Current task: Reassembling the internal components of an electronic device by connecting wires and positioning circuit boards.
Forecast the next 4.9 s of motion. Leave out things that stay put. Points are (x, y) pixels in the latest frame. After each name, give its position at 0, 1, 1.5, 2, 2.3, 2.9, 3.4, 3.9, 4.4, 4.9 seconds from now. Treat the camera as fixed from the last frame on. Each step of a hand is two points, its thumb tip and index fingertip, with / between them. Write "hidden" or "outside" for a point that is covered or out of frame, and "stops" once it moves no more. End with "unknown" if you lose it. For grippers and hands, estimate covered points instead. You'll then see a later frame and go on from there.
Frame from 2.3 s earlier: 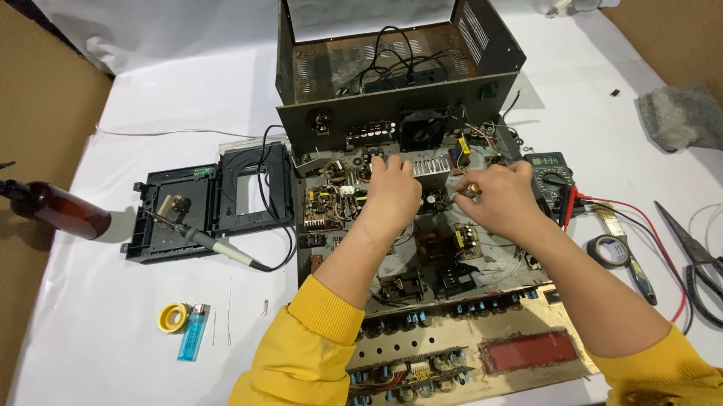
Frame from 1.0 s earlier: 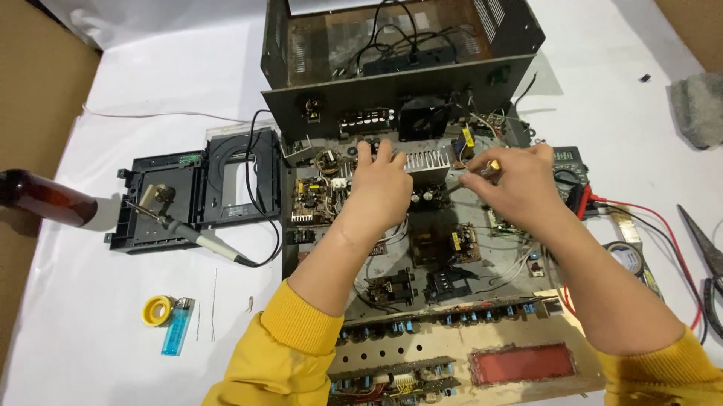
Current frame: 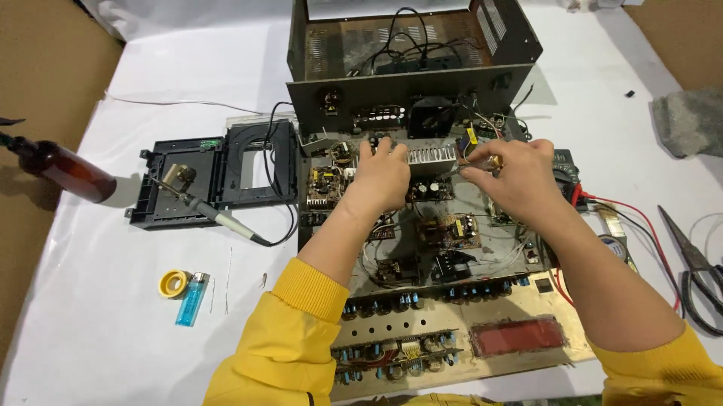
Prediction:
small screwdriver with yellow cap: (478, 167) (427, 173) (503, 200) (570, 199) (565, 208) (537, 197) (547, 193) (536, 222) (564, 250) (557, 262)
left hand: (394, 191)/(390, 188) (390, 175)/(397, 171) (386, 182)/(393, 178) (417, 202)/(414, 178) (448, 260)/(452, 246) (457, 219)/(454, 212) (471, 223)/(464, 232) (481, 224)/(485, 226) (467, 229)/(476, 247) (472, 235)/(478, 243)
right hand: (462, 170)/(471, 161) (419, 175)/(425, 171) (501, 198)/(504, 199) (564, 196)/(562, 194) (556, 210)/(557, 206) (528, 193)/(529, 192) (529, 198)/(533, 196) (525, 228)/(531, 217) (556, 257)/(556, 249) (551, 267)/(552, 257)

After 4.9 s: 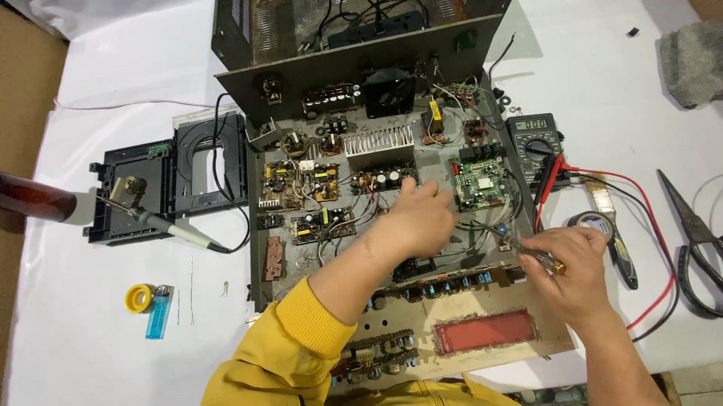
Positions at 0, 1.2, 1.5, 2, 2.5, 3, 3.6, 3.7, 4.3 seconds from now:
small screwdriver with yellow cap: (529, 251) (510, 176) (511, 172) (518, 174) (514, 171) (516, 171) (528, 166) (524, 170) (521, 170)
left hand: (432, 229)/(444, 235) (478, 254)/(450, 201) (474, 252)/(448, 208) (470, 249)/(448, 209) (468, 250)/(449, 209) (462, 249)/(442, 215) (466, 250)/(453, 195) (462, 248)/(450, 199) (460, 249)/(443, 210)
right hand: (521, 258)/(524, 246) (498, 181)/(501, 170) (494, 174)/(511, 167) (510, 177)/(510, 167) (504, 175)/(504, 166) (504, 173)/(511, 163) (514, 166)/(525, 158) (510, 170)/(520, 161) (509, 169)/(518, 162)

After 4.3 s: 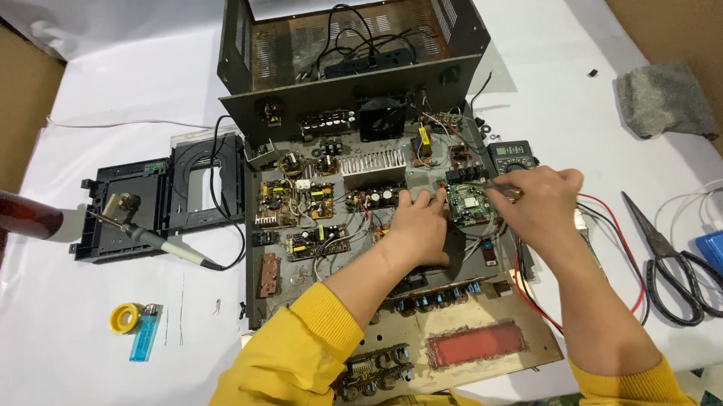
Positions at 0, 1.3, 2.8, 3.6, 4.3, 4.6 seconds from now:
left hand: (447, 264)/(431, 228) (451, 267)/(440, 215) (447, 264)/(442, 213) stops
right hand: (490, 189)/(498, 182) (498, 186)/(508, 180) (493, 197)/(494, 188) (503, 194)/(506, 182) stops

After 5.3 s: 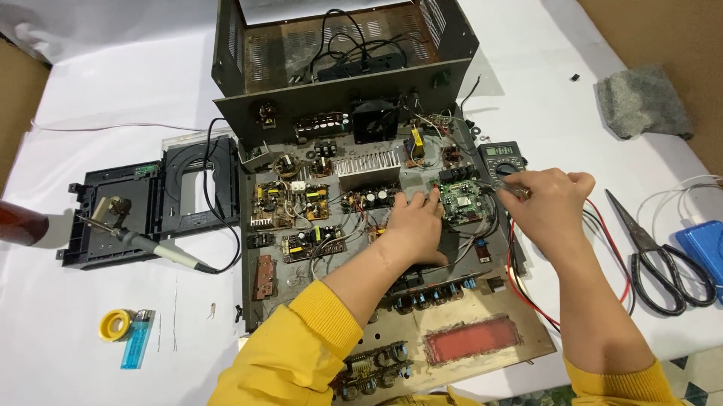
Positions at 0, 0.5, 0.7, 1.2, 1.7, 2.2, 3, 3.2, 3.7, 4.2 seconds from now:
small screwdriver with yellow cap: (507, 189) (489, 194) (494, 200) (503, 193) (500, 188) (505, 192) (507, 174) (505, 173) (507, 172) (506, 177)
left hand: (451, 266)/(441, 206) (444, 262)/(439, 210) (442, 261)/(438, 212) (445, 264)/(438, 212) (446, 265)/(439, 211) (446, 264)/(438, 212) (448, 264)/(434, 217) (449, 264)/(432, 222) (448, 264)/(425, 234) (449, 267)/(425, 231)
right hand: (505, 188)/(504, 185) (490, 192)/(495, 189) (493, 201)/(496, 194) (500, 193)/(502, 187) (498, 188)/(504, 183) (501, 193)/(506, 187) (497, 177)/(508, 170) (492, 176)/(506, 169) (494, 174)/(506, 168) (494, 178)/(498, 173)

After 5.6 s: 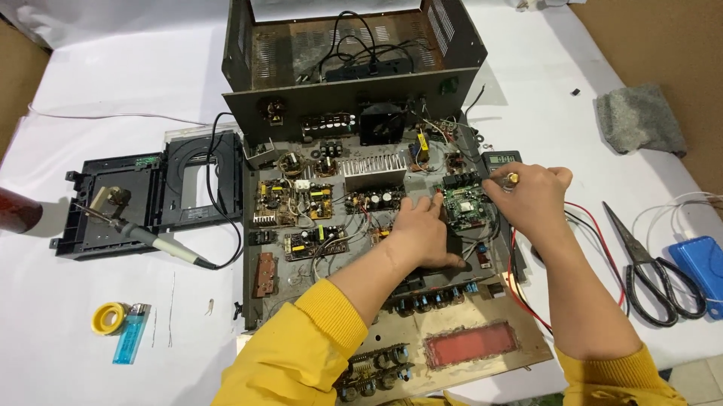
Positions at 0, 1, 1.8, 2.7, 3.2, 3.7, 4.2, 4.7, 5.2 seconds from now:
small screwdriver with yellow cap: (499, 180) (506, 188) (503, 184) (501, 182) (489, 185) (483, 178) (481, 177) (478, 171) (465, 178)
right hand: (487, 181)/(494, 179) (492, 193)/(497, 184) (485, 187)/(498, 182) (483, 185)/(494, 178) (478, 189)/(483, 182) (471, 181)/(491, 177) (468, 183)/(470, 175) (458, 174)/(474, 169) (450, 181)/(466, 174)

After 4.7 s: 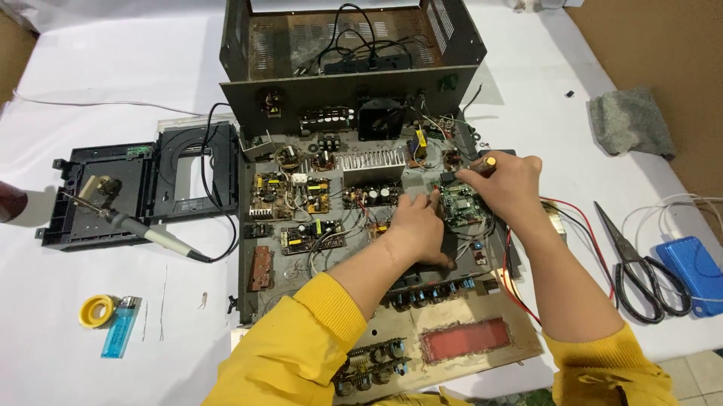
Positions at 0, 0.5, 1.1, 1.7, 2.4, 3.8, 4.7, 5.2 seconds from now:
small screwdriver with yellow cap: (477, 168) (463, 174) (476, 174) (518, 199) (529, 230) (489, 215) (381, 124) (349, 112)
left hand: (452, 263)/(426, 235) (454, 264)/(432, 226) (455, 263)/(430, 227) (455, 259)/(442, 206) (377, 282)/(371, 282) (331, 289)/(324, 259) (293, 186)/(295, 170) (314, 172)/(314, 175)
right hand: (457, 170)/(473, 165) (448, 177)/(464, 171) (462, 180)/(467, 173) (501, 207)/(503, 196) (515, 229)/(517, 225) (471, 214)/(494, 210) (371, 136)/(374, 120) (339, 120)/(347, 116)

